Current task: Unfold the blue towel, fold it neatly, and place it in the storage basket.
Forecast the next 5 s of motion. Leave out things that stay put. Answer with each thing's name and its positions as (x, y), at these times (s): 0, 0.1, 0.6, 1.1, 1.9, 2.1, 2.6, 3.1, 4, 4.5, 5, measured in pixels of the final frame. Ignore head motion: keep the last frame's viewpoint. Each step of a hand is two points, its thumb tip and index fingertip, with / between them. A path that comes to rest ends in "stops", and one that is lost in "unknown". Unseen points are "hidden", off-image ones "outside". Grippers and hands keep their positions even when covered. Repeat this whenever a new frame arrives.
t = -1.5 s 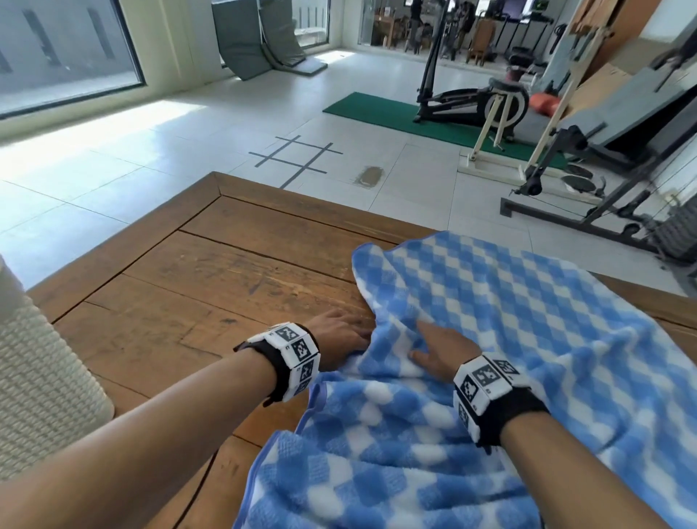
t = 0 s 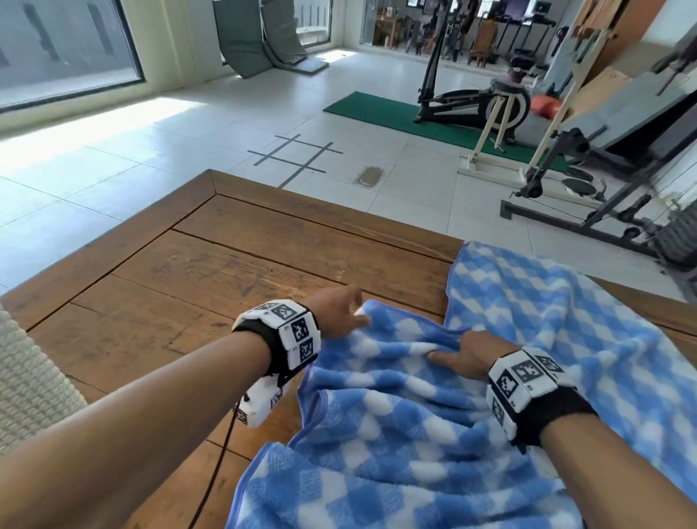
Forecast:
blue and white checkered towel: (479, 398) (480, 396) (503, 397) (499, 393) (492, 384) (493, 397) (532, 516) outside (524, 511) (501, 453) (507, 462)
left hand: (368, 322)/(363, 304) (362, 314)/(363, 278) (367, 336)/(378, 322) (381, 316)/(379, 313) (331, 265)/(330, 247) (358, 281)/(366, 262) outside/(474, 465) outside outside/(575, 514) (590, 498)/(563, 477) (570, 503)/(551, 443)
right hand: (427, 353)/(458, 352) (427, 358)/(460, 357) (431, 363)/(454, 362) (438, 359)/(447, 359) (441, 362)/(457, 357) (454, 355)/(462, 330) outside/(628, 497) outside (669, 482)/outside (630, 396)/(637, 406) (686, 468)/(669, 451)

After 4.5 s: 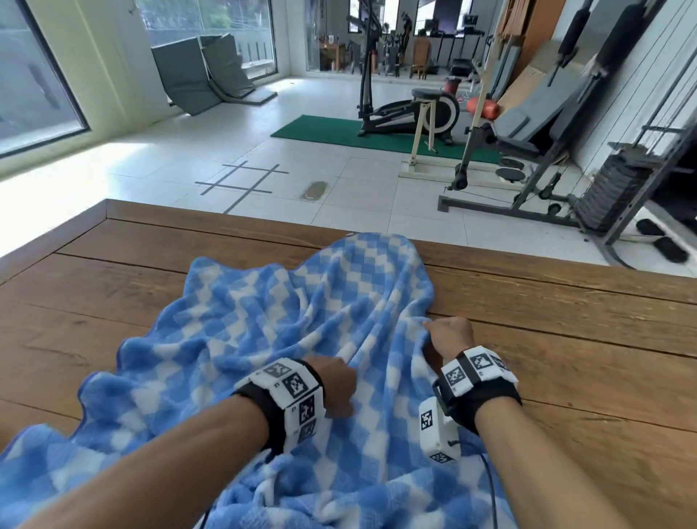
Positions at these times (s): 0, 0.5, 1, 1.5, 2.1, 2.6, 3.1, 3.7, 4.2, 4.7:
blue and white checkered towel: (300, 382) (306, 389) (277, 497) outside outside outside outside hidden hidden hidden
left hand: (347, 398)/(340, 390) (342, 408)/(347, 369) (305, 487)/(311, 415) outside outside outside unknown
right hand: (419, 325)/(424, 331) (445, 369)/(444, 361) (411, 449)/(447, 414) outside outside outside unknown

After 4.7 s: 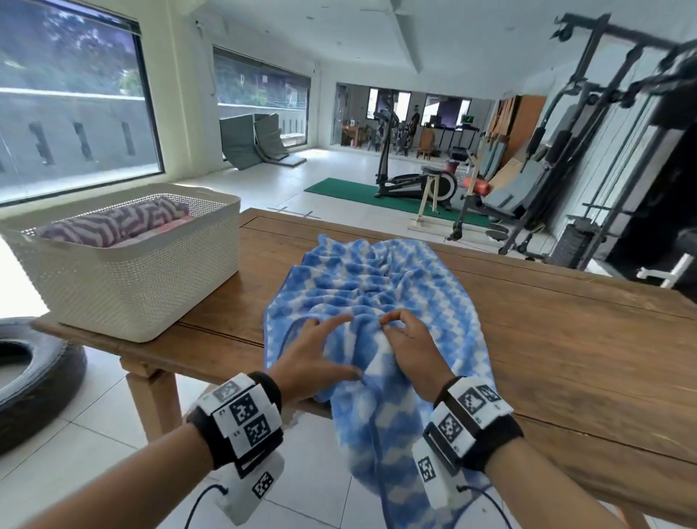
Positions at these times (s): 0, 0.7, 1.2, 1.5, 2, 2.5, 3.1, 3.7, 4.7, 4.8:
blue and white checkered towel: (381, 344) (375, 341) (370, 329) (364, 328) (354, 323) (357, 321) (360, 316) (374, 313) (370, 334) (373, 333)
left hand: (356, 365)/(350, 313) (342, 290)/(344, 299) (340, 267)/(328, 280) (324, 259)/(326, 266) (380, 288)/(365, 295) (388, 323)/(394, 310) (367, 317)/(365, 303) (341, 295)/(340, 297) (285, 370)/(284, 363) (284, 379)/(280, 369)
right hand: (386, 325)/(379, 326) (416, 320)/(408, 324) (424, 315)/(421, 313) (428, 300)/(430, 313) (399, 310)/(405, 309) (417, 303)/(408, 304) (483, 330)/(459, 322) (458, 294)/(444, 292) (463, 377)/(461, 378) (464, 380)/(465, 388)

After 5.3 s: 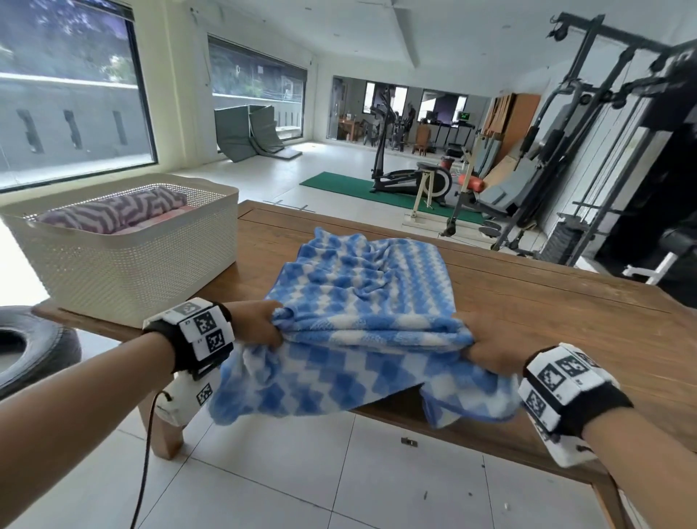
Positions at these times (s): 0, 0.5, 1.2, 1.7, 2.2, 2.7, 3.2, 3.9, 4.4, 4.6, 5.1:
blue and white checkered towel: (365, 322) (363, 313) (351, 306) (336, 312) (317, 300) (316, 303) (324, 316) (366, 278) (371, 287) (370, 284) (366, 273)
left hand: (276, 347)/(279, 340) (276, 322)/(269, 318) (257, 331)/(260, 319) (245, 305)/(248, 299) (244, 277)/(235, 269) (242, 305)/(234, 302) (264, 296)/(254, 289) (338, 249)/(332, 246) (334, 274)/(323, 256) (336, 269)/(326, 263) (340, 255)/(349, 243)
right hand: (458, 357)/(446, 346) (468, 349)/(455, 343) (464, 325)/(454, 330) (445, 372)/(441, 361) (420, 338)/(417, 333) (432, 347)/(434, 347) (423, 335)/(418, 334) (425, 266)/(416, 264) (409, 284)/(424, 272) (408, 279)/(420, 273) (384, 249)/(384, 253)

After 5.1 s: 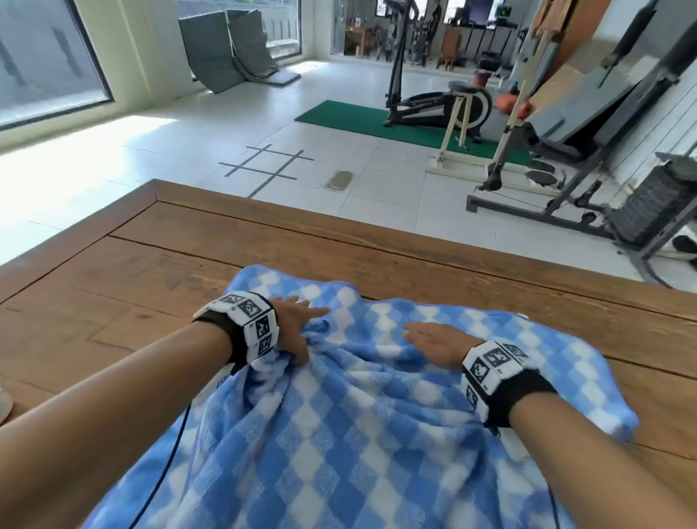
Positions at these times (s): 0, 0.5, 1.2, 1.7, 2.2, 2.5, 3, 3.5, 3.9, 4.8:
blue and white checkered towel: (365, 404) (358, 392) (383, 408) (390, 424) (384, 527) outside outside outside outside hidden
left hand: (299, 362)/(326, 307) (306, 358)/(320, 310) (362, 405)/(390, 359) (356, 414)/(364, 372) outside outside outside outside outside unknown
right hand: (409, 335)/(408, 329) (382, 328)/(392, 319) (501, 393)/(511, 362) (487, 431)/(480, 392) outside outside outside outside outside unknown

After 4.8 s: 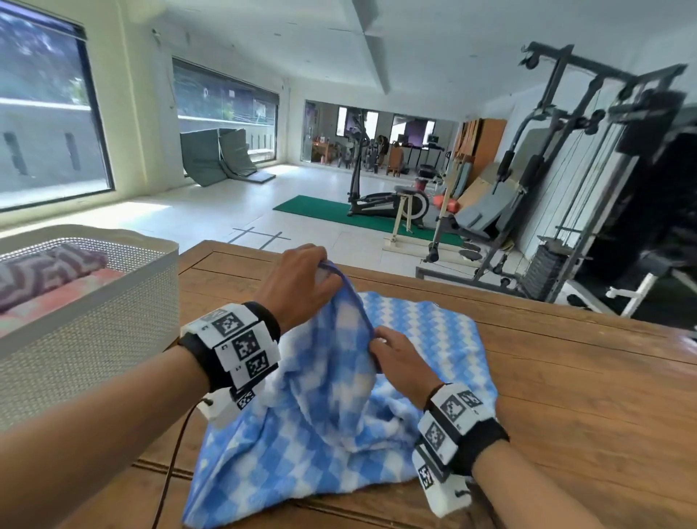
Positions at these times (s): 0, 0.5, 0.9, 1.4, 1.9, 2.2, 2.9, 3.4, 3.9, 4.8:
blue and white checkered towel: (343, 398) (382, 400) (393, 383) (397, 380) (383, 356) (368, 336) (362, 339) (357, 344) (358, 348) (324, 327)
left hand: (335, 275)/(323, 278) (397, 285)/(395, 291) (308, 233)/(312, 233) (294, 264)/(302, 258) (286, 267)/(284, 268) (300, 249)/(300, 250) (301, 283)/(300, 283) (309, 295)/(308, 277) (310, 298)/(309, 290) (260, 275)/(260, 276)
right hand: (369, 348)/(363, 355) (430, 357)/(441, 363) (464, 350)/(485, 349) (524, 306)/(529, 308) (508, 306)/(505, 308) (484, 274)/(479, 276) (433, 299)/(437, 302) (429, 314)/(439, 298) (420, 312)/(428, 307) (329, 288)/(324, 289)

